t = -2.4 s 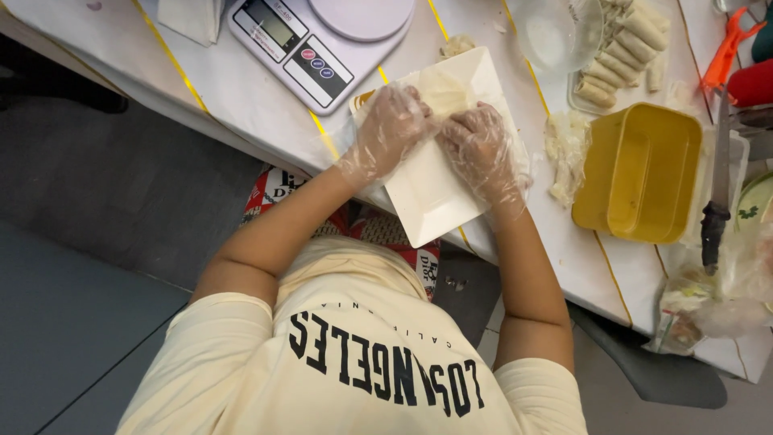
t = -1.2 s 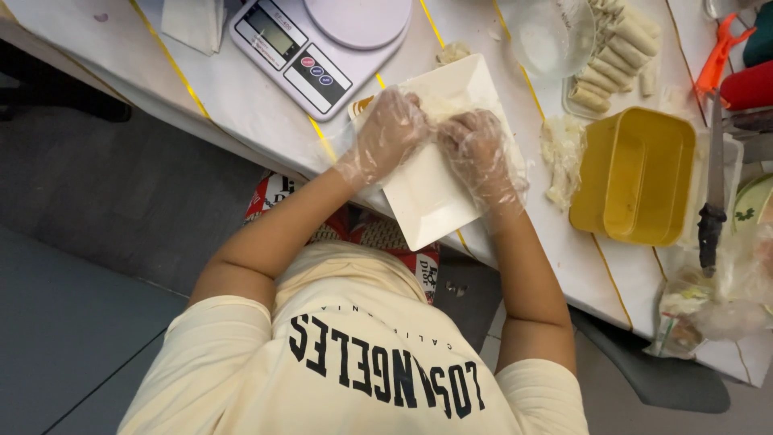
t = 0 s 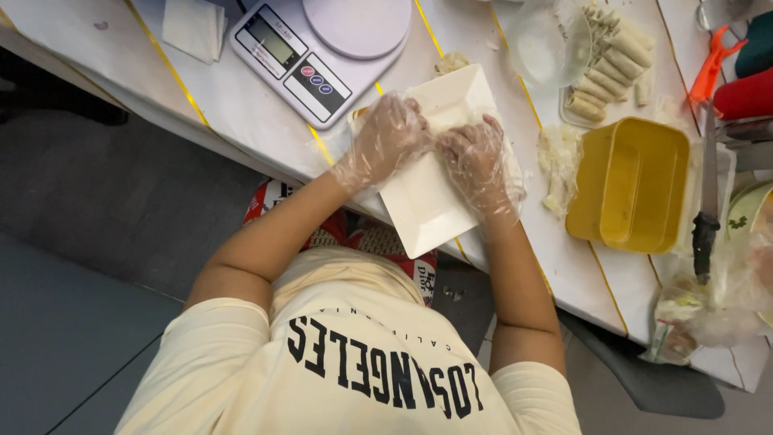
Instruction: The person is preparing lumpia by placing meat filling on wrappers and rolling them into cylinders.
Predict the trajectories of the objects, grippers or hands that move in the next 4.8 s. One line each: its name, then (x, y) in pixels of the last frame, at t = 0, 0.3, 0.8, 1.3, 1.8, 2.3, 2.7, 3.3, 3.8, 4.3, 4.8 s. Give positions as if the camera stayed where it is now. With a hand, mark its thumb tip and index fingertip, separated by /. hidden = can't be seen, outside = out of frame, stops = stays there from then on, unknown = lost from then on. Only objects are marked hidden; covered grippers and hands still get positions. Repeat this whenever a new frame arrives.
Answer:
rolled lumpia: (440, 126) (439, 123) (434, 123) (437, 128) (432, 128) (448, 143) (465, 144) stops
left hand: (421, 129)/(411, 132) (415, 116)/(416, 113) (416, 115)/(414, 120) (412, 133)/(412, 130) (422, 139)/(424, 131) (460, 154)/(465, 129) (466, 152)/(464, 135) (464, 145)/(465, 130) stops
right hand: (438, 142)/(441, 141) (434, 140)/(437, 137) (434, 136)/(442, 122) (439, 138)/(442, 136) (431, 140)/(435, 122) (463, 137)/(461, 129) (454, 149)/(458, 132) (454, 149)/(467, 128) (454, 149)/(470, 125) (461, 145)/(475, 127) (463, 149)/(480, 127)

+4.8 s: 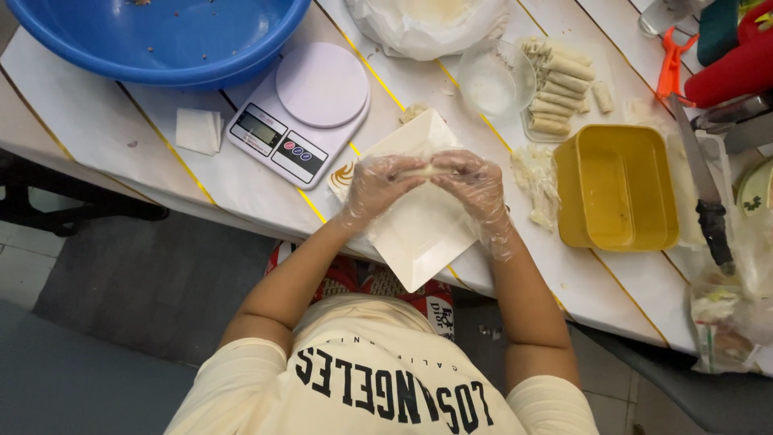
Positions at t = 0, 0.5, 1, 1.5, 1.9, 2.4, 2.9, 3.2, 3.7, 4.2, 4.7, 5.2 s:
rolled lumpia: (429, 170) (427, 153) (424, 163) (427, 169) (429, 174) (428, 173) (430, 171) (428, 174) (440, 170) (550, 114) (551, 100) (546, 97)
white plastic bag of wrappers: (428, 24) (428, 24) (428, 24) (428, 24) (428, 24) (428, 24) (428, 24) (428, 24) (428, 24) (428, 24) (428, 24) outside
left hand: (427, 178)/(422, 161) (420, 165)/(413, 150) (424, 172)/(418, 158) (425, 179)/(423, 162) (429, 181)/(423, 161) (427, 181)/(422, 163) (400, 169)/(412, 161) (410, 170)/(413, 160) (423, 176)/(426, 156) (422, 100)/(427, 86) (413, 94)/(413, 84) (386, 71)/(390, 55)
right hand: (427, 178)/(436, 157) (433, 165)/(447, 152) (432, 173)/(447, 160) (432, 177)/(443, 166) (425, 182)/(432, 166) (424, 182)/(432, 166) (432, 182)/(440, 163) (431, 184)/(439, 164) (439, 176)/(446, 160) (541, 122)/(545, 108) (548, 108)/(555, 93) (568, 99)/(575, 95)

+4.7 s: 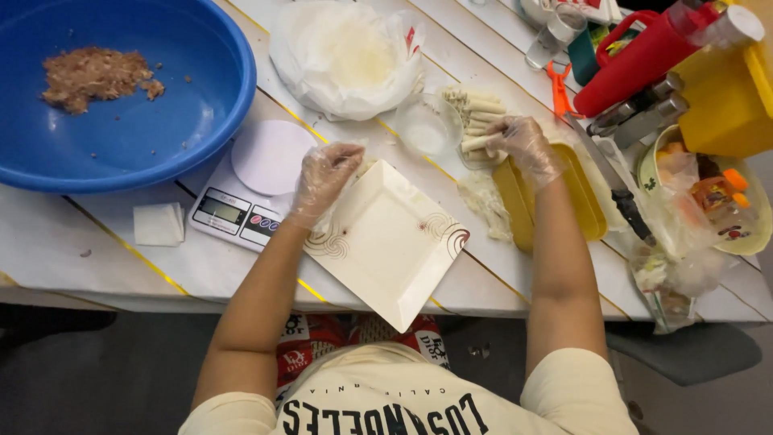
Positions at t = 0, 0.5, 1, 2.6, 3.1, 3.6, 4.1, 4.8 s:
thin lumpia wrapper: hidden hidden hidden (390, 48) (412, 28) (384, 163) (386, 188) (378, 204)
white plastic bag of wrappers: (348, 58) (344, 64) (339, 64) (304, 73) (331, 71) (339, 73) stops
left hand: (365, 157)/(363, 148) (338, 142)/(339, 129) (335, 148)/(341, 134) (332, 140)/(323, 141) (336, 142)/(338, 124) (368, 161)/(347, 119) (323, 160)/(347, 125) (374, 194)/(373, 195)
right hand: (478, 145)/(480, 132) (492, 135)/(496, 131) (341, 80)/(341, 53) (368, 60)/(371, 58) (445, 37)/outside (417, 170)/(409, 130) (422, 188)/(423, 165) (391, 201)/(391, 175)

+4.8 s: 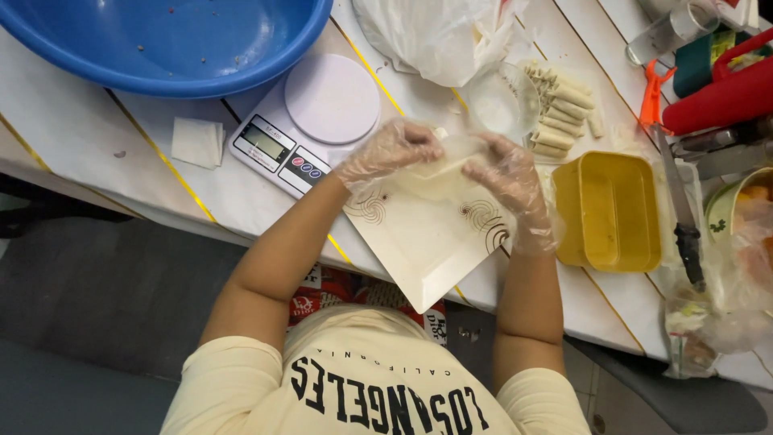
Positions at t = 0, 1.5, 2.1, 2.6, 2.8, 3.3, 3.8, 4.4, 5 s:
thin lumpia wrapper: (444, 169) (414, 171) stops
large blue plastic basin: (163, 30) outside outside outside outside outside outside outside outside
left hand: (445, 158)/(443, 158) (157, 61)/(132, 64) (230, 99)/(187, 109) (198, 96)/(177, 116) (189, 101)/(157, 119) (189, 92)/(138, 111) (176, 91)/(114, 113) (182, 93)/(119, 103) (194, 106)/(136, 112)
right hand: (459, 170)/(467, 141) (478, 143)/(478, 132) outside outside outside outside outside outside outside

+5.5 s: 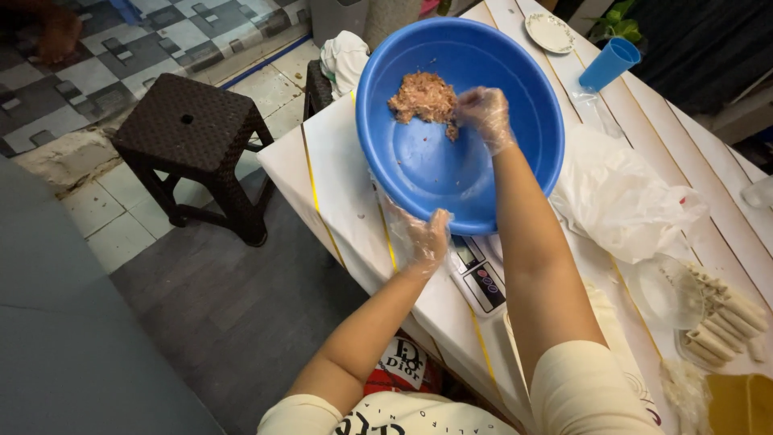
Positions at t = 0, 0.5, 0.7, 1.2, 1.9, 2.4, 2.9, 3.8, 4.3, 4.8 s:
large blue plastic basin: (460, 124) (454, 127) (459, 127) (457, 129) (453, 135) (448, 135) (450, 132) (453, 131) (460, 133) (459, 135)
left hand: (447, 206)/(430, 201) (449, 207)/(392, 197) (450, 207)/(399, 193) (450, 206)/(407, 188) (441, 203)/(396, 192) (441, 199)/(395, 189) (447, 202)/(391, 186) (450, 206)/(408, 190) (455, 204)/(397, 190) (453, 204)/(399, 185)
right hand: (455, 114)/(456, 102) (452, 121)/(447, 119) (452, 112)/(448, 105) (446, 121)/(448, 126) (439, 145)/(444, 140) (427, 130)/(440, 118) (450, 115)/(444, 109) (438, 122)/(439, 122) (452, 121)/(448, 111) (453, 121)/(455, 114)

